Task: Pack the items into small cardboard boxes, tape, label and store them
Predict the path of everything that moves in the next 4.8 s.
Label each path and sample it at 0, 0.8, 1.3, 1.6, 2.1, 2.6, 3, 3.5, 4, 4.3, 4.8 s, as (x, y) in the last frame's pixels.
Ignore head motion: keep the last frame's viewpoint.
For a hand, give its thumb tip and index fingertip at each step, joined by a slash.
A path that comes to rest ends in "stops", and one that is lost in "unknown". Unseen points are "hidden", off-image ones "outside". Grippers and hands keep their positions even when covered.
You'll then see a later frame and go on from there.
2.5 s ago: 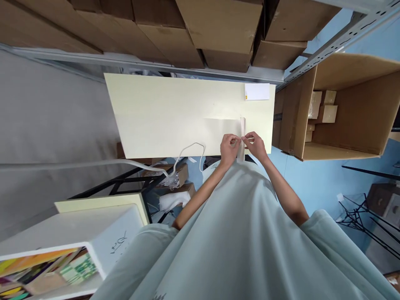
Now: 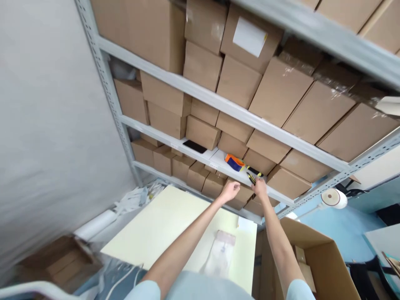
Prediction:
pink book wrapped in clear film: (219, 254) (219, 254) (219, 254) (219, 254) (219, 254) (219, 254) (219, 254) (219, 254) (219, 254) (219, 254) (230, 257)
yellow and black utility knife: (252, 178) (227, 239) (219, 240) (218, 242) (212, 263) outside (229, 261) (251, 175) (257, 180) stops
left hand: (239, 188)/(241, 186) (213, 237)/(215, 235) (215, 233)/(215, 233) (215, 233)/(215, 233) (215, 233)/(215, 234) (215, 233)/(215, 234) (216, 230)/(218, 229) (251, 191)/(253, 191) (220, 229)/(222, 227) (211, 264)/(211, 261) (221, 265)/(220, 263)
right hand: (255, 185)/(255, 180) (222, 241)/(226, 242) (217, 241)/(223, 235) (216, 245)/(223, 236) (210, 269)/(218, 255) outside/(206, 293) (226, 268)/(235, 260) (254, 181)/(253, 176) (255, 192)/(254, 186) (240, 256)/(241, 255) (234, 255)/(234, 260)

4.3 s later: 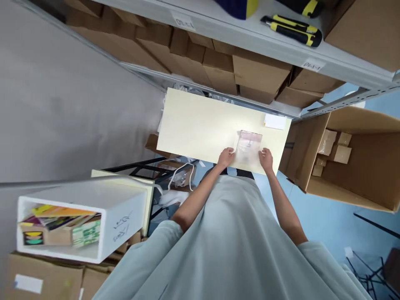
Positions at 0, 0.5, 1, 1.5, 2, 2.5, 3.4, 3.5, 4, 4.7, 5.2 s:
pink book wrapped in clear film: (248, 148) (250, 149) (255, 154) (224, 156) (154, 152) (149, 151) (180, 141) (181, 141) (181, 141) (187, 145) (187, 141)
left hand: (234, 153)/(234, 150) (242, 154)/(242, 152) (244, 150)/(243, 151) (206, 151)/(212, 151) (137, 153)/(154, 149) (160, 149)/(166, 148) (188, 141)/(188, 140) (189, 142)/(189, 141) (188, 140)/(191, 136) (186, 134)/(190, 135) (187, 131)/(193, 128)
right hand: (260, 149)/(262, 147) (254, 148)/(256, 150) (259, 155)/(257, 151) (234, 156)/(234, 148) (175, 150)/(183, 144) (151, 153)/(165, 146) (190, 144)/(189, 140) (191, 144)/(190, 141) (195, 147)/(192, 140) (199, 146)/(199, 144) (197, 140)/(197, 135)

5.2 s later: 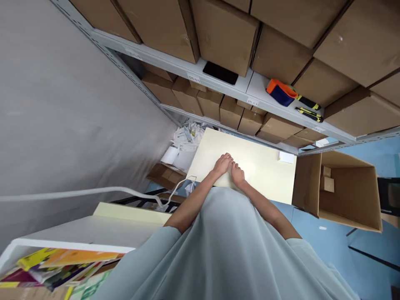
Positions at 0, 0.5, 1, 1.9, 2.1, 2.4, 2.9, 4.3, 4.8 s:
pink book wrapped in clear film: (229, 169) (235, 167) (231, 167) (228, 158) (226, 161) (231, 159) (222, 160) (212, 143) (215, 145)
left hand: (231, 161)/(234, 159) (228, 165)/(231, 166) (225, 166)/(227, 163) (215, 158)/(216, 159) (216, 157)/(216, 159) (208, 154)/(217, 155) (210, 161)/(210, 150) (205, 149)/(205, 141) (193, 165)/(195, 157)
right hand: (234, 169)/(232, 165) (242, 164)/(241, 160) (239, 169)/(238, 163) (245, 158)/(231, 165) (243, 158)/(229, 169) (241, 160)/(230, 162) (231, 166)/(227, 157) (217, 148)/(216, 142) (220, 165)/(224, 160)

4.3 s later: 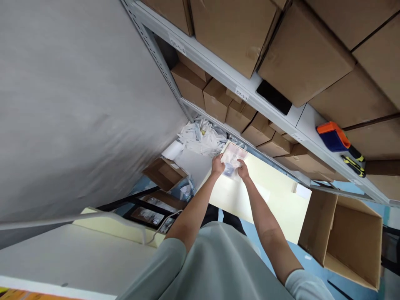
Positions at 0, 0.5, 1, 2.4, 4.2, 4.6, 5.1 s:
small cardboard box with white label: hidden hidden hidden outside outside outside (295, 255)
left hand: (223, 164)/(224, 154) (212, 187)/(217, 178) (173, 299)/(172, 291) outside outside outside (254, 228)/(246, 217)
right hand: (237, 167)/(236, 159) (244, 195)/(245, 187) (220, 269)/(214, 252) outside outside (300, 286)/(297, 264) (320, 255)/(313, 238)

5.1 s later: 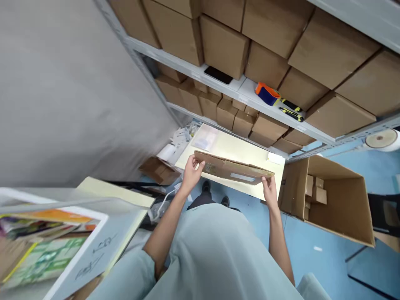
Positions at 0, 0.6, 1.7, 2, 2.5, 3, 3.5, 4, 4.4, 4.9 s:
small cardboard box with white label: (233, 169) (232, 166) (241, 158) (243, 159) (242, 159) (240, 161) (243, 156) (243, 157) (246, 157) (246, 162)
left hand: (205, 162)/(201, 157) (220, 169)/(218, 149) (222, 156)/(225, 150) (228, 162)/(230, 159) (233, 159)/(230, 152) (230, 152)/(231, 149) (231, 149)/(233, 145) (233, 149)/(234, 145) (233, 149)/(235, 147) (238, 151)/(239, 149)
right hand: (264, 176)/(264, 171) (253, 171)/(255, 173) (260, 162)/(261, 160) (256, 159)/(256, 159) (260, 163)/(258, 163) (255, 165)/(254, 166) (258, 158)/(257, 158) (256, 161)/(256, 161) (260, 164)/(261, 161) (263, 163)/(263, 162)

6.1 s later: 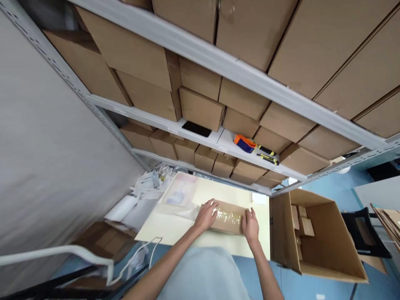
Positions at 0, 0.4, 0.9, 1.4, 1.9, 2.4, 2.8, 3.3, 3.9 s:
orange and blue tape dispenser: (245, 144) (245, 144) (241, 142) (240, 179) (234, 198) (221, 204) (223, 212) (221, 239) (244, 218)
left hand: (215, 211)/(220, 205) (233, 167)/(238, 164) (232, 165)/(236, 161) (231, 196)/(228, 194) (217, 215)/(216, 213) (194, 206)/(195, 193) (205, 211)/(207, 209) (206, 230)/(206, 234) (197, 208)/(196, 210)
right hand: (245, 214)/(244, 210) (250, 157)/(249, 152) (244, 149)/(244, 147) (235, 193)/(234, 189) (222, 216)/(222, 203) (214, 221)/(216, 216) (225, 227)/(226, 229) (220, 252)/(223, 244) (241, 221)/(248, 225)

